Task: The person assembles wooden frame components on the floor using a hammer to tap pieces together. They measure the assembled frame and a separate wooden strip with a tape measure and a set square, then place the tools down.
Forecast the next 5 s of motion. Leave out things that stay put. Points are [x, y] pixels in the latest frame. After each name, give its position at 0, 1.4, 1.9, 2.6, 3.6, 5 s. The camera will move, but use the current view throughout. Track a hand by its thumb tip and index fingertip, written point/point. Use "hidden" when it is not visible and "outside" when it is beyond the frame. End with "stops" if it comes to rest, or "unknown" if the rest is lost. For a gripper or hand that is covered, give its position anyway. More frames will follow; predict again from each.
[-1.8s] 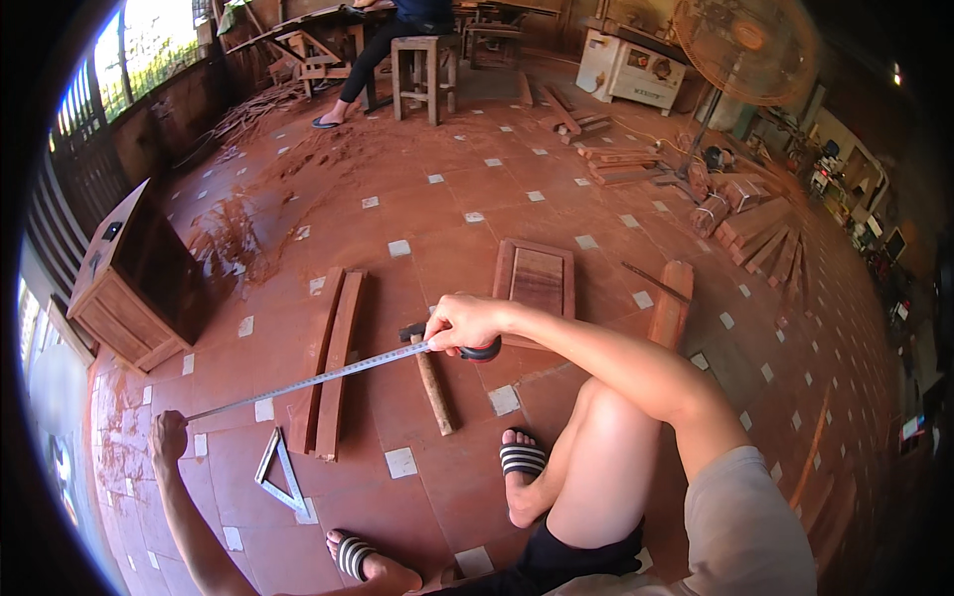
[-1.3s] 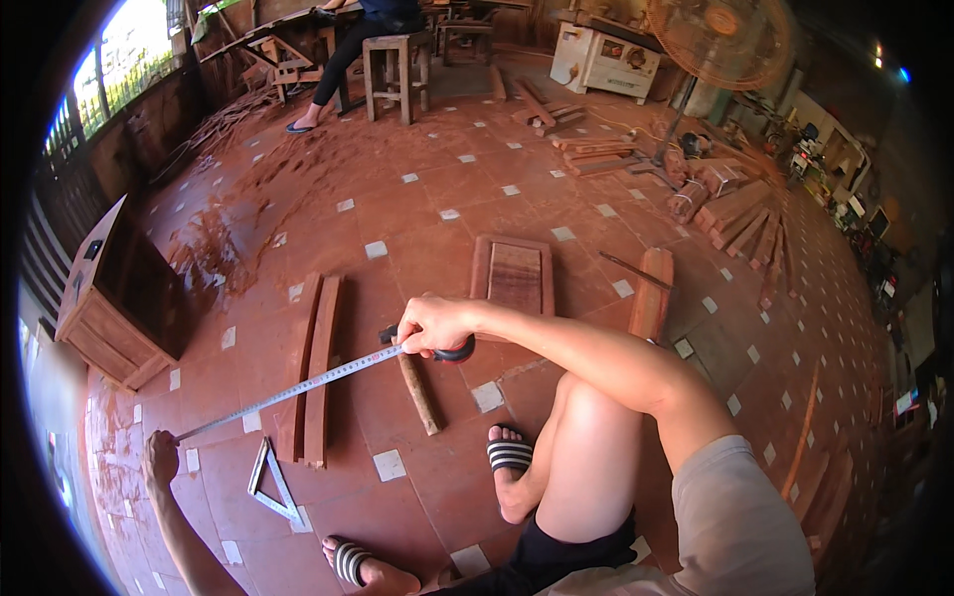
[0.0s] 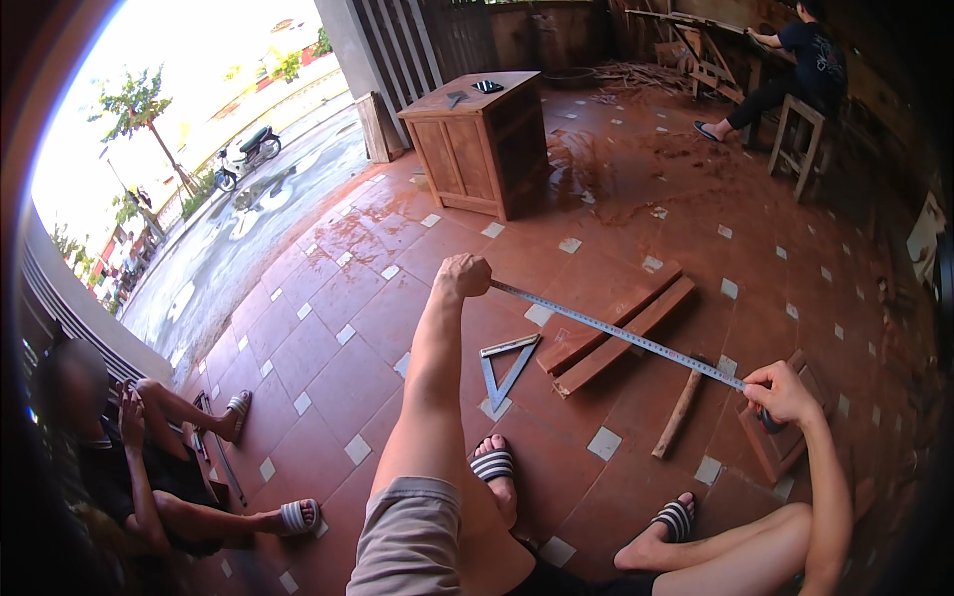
red and black tape measure: [771, 417] [770, 418] [811, 421] [847, 475] [794, 408] [786, 419]
left hand: [482, 278]/[480, 283] [481, 283]/[483, 280] [438, 285]/[432, 277] [379, 301]/[378, 292] [502, 289]/[494, 291] [492, 303]/[486, 298]
right hand: [750, 391]/[746, 395] [748, 392]/[746, 395] [791, 403]/[796, 405] [838, 460]/[855, 456] [777, 382]/[781, 387] [765, 397]/[765, 406]

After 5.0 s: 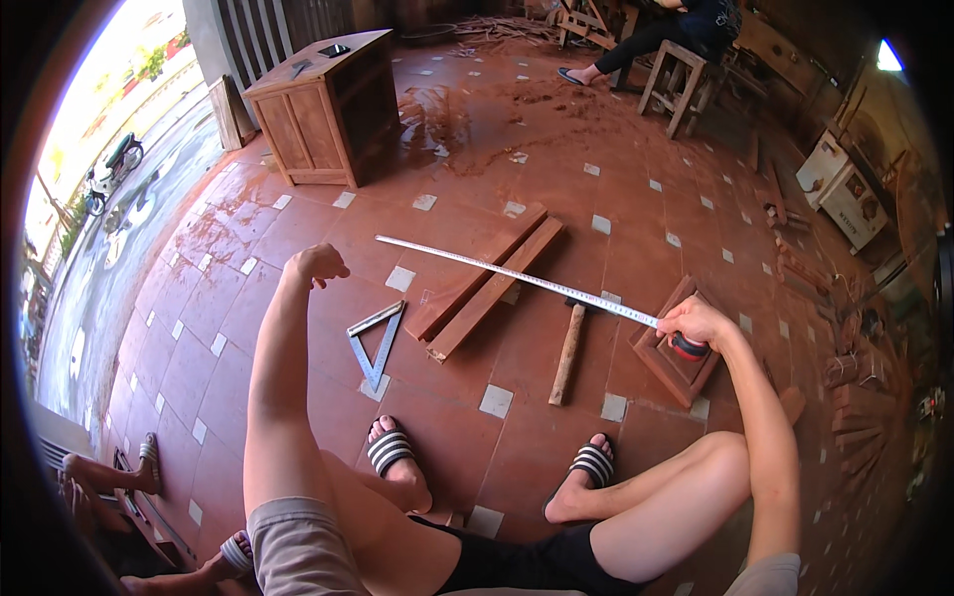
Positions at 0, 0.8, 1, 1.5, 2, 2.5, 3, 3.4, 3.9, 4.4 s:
red and black tape measure: [687, 346] [617, 341] [613, 333] [606, 385] [595, 436] [590, 402] [566, 387] [567, 381] [534, 384] [500, 360]
left hand: [346, 274]/[340, 270] [552, 311]/[541, 319] [606, 297]/[609, 326] [609, 360]/[624, 364] [608, 411]/[617, 423] [594, 372]/[603, 382] [565, 360]/[575, 365] [562, 357]/[572, 358] [527, 360]/[535, 363] [493, 338]/[502, 341]
right hand: [659, 326]/[661, 335] [601, 318]/[593, 326] [602, 305]/[591, 314] [608, 295]/[605, 304] [647, 267]/[639, 275] [602, 296]/[600, 302] [601, 306]/[599, 312] [617, 316]/[616, 321] stops

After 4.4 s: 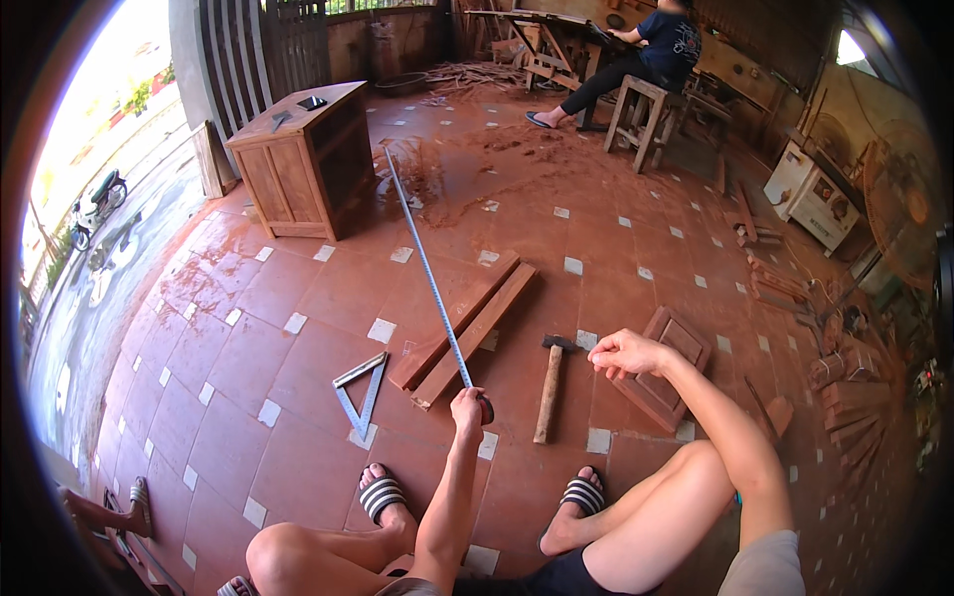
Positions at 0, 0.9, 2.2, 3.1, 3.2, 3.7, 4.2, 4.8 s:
red and black tape measure: [483, 408] [486, 437] [525, 433] [414, 438] [409, 440] [387, 447] stops
left hand: [475, 388]/[484, 390] [484, 417]/[492, 418] [537, 414]/[539, 423] [425, 418]/[425, 425] [418, 421]/[418, 428] [395, 428]/[395, 436] [388, 430]/[386, 437] [396, 426]/[393, 430]
right hand: [594, 359]/[592, 363] [598, 360]/[595, 363] [623, 316]/[621, 326] [638, 331]/[637, 335] stops

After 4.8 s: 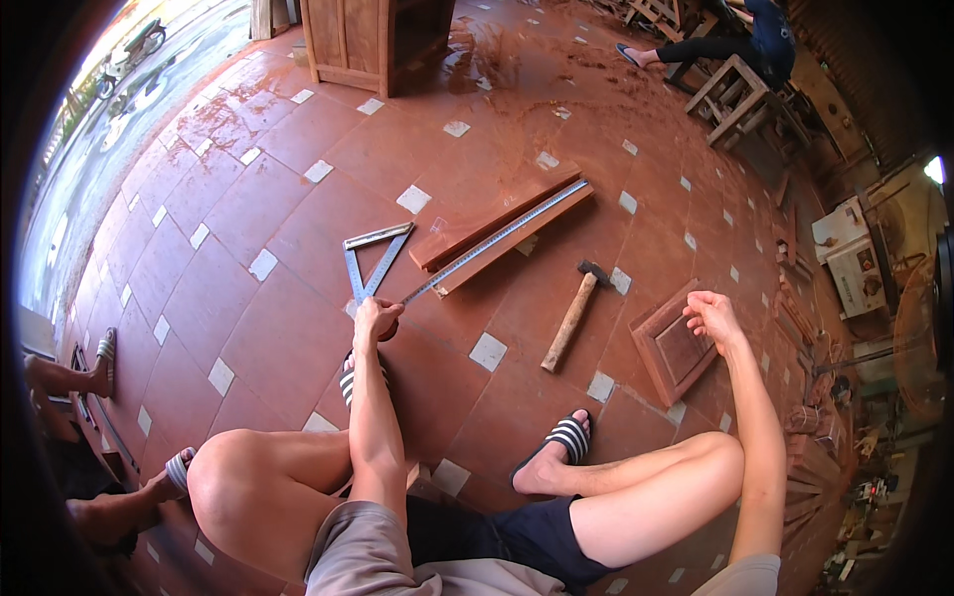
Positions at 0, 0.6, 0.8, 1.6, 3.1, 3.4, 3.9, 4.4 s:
red and black tape measure: [386, 326] [384, 305] [378, 304] [381, 297] [427, 293] [447, 291] [461, 296] [489, 305]
left hand: [400, 306]/[395, 311] [397, 282]/[392, 291] [392, 282]/[386, 291] [396, 275]/[388, 281] [435, 268]/[440, 272] [459, 263]/[463, 269] [475, 269]/[475, 280] [510, 282]/[510, 286]
right hand: [691, 298]/[688, 300] [691, 302]/[687, 304] [692, 304]/[688, 305] [692, 304]/[688, 305] [671, 299]/[671, 299] stops

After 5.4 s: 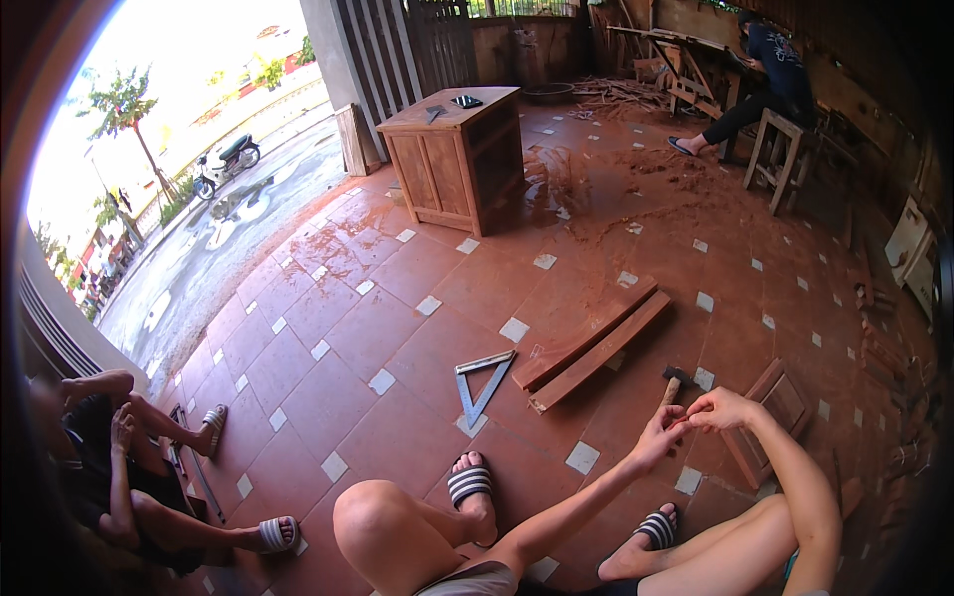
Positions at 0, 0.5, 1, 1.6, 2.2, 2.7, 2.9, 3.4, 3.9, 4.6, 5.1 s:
red and black tape measure: [675, 429] [676, 431] [676, 430] [676, 429] [676, 433] [597, 462] [597, 475] [665, 449] [653, 431] [682, 425] [696, 441]
left hand: [688, 422]/[682, 412] [688, 423]/[682, 412] [688, 423]/[682, 412] [689, 424]/[682, 412] [687, 424]/[688, 423] [617, 460]/[616, 461] [621, 468]/[616, 468] [676, 423]/[675, 435] [646, 408]/[655, 414] [672, 400]/[677, 403] [685, 418]/[690, 424]
right hand: [691, 422]/[689, 419] [693, 422]/[692, 418] [694, 422]/[693, 417] [690, 425]/[690, 422] [696, 414]/[703, 414] [787, 328]/[785, 329] [801, 322]/[795, 328] [699, 409]/[699, 409] [686, 418]/[688, 415] [670, 416]/[670, 414] [680, 428]/[689, 438]

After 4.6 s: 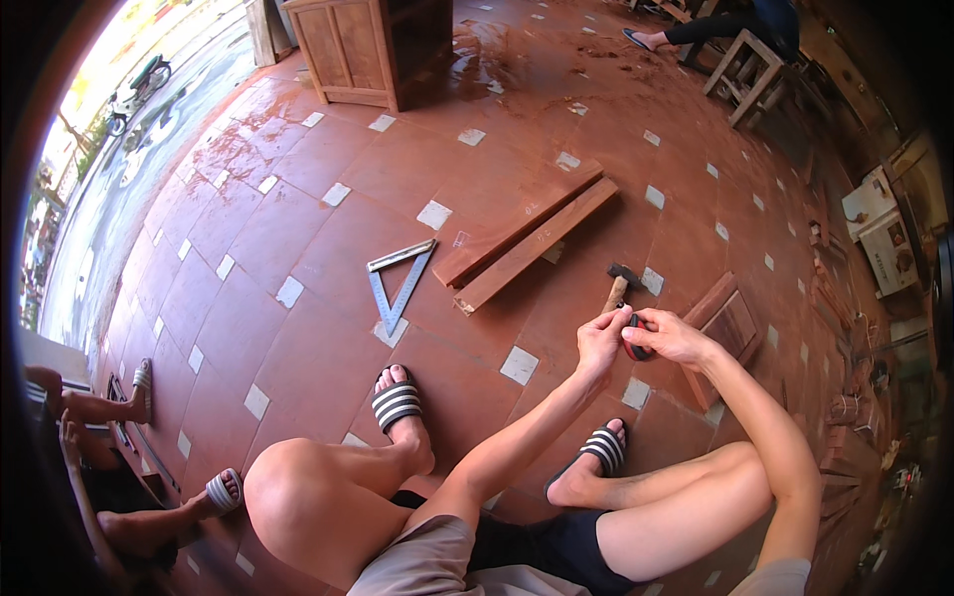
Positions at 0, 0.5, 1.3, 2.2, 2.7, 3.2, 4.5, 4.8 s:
red and black tape measure: [637, 340] [651, 359] [711, 364] [732, 332] [739, 348] [728, 361] stops
metal triangular set square: [398, 280] [398, 280] [399, 273] [527, 212] [572, 261] [599, 275] [604, 284] [604, 285]
left hand: [625, 309]/[630, 312] [638, 330]/[643, 337] [411, 274]/[403, 277] [486, 204]/[509, 205] [575, 243]/[581, 244] [624, 271]/[623, 267] [597, 260]/[596, 259] [595, 260]/[594, 257]
right hand: [626, 331]/[623, 325] [636, 344]/[643, 354] [689, 350]/[688, 355] [717, 297]/[710, 308] [722, 306]/[715, 321] [701, 321]/[700, 342] [699, 331]/[690, 336] [696, 330]/[686, 329]

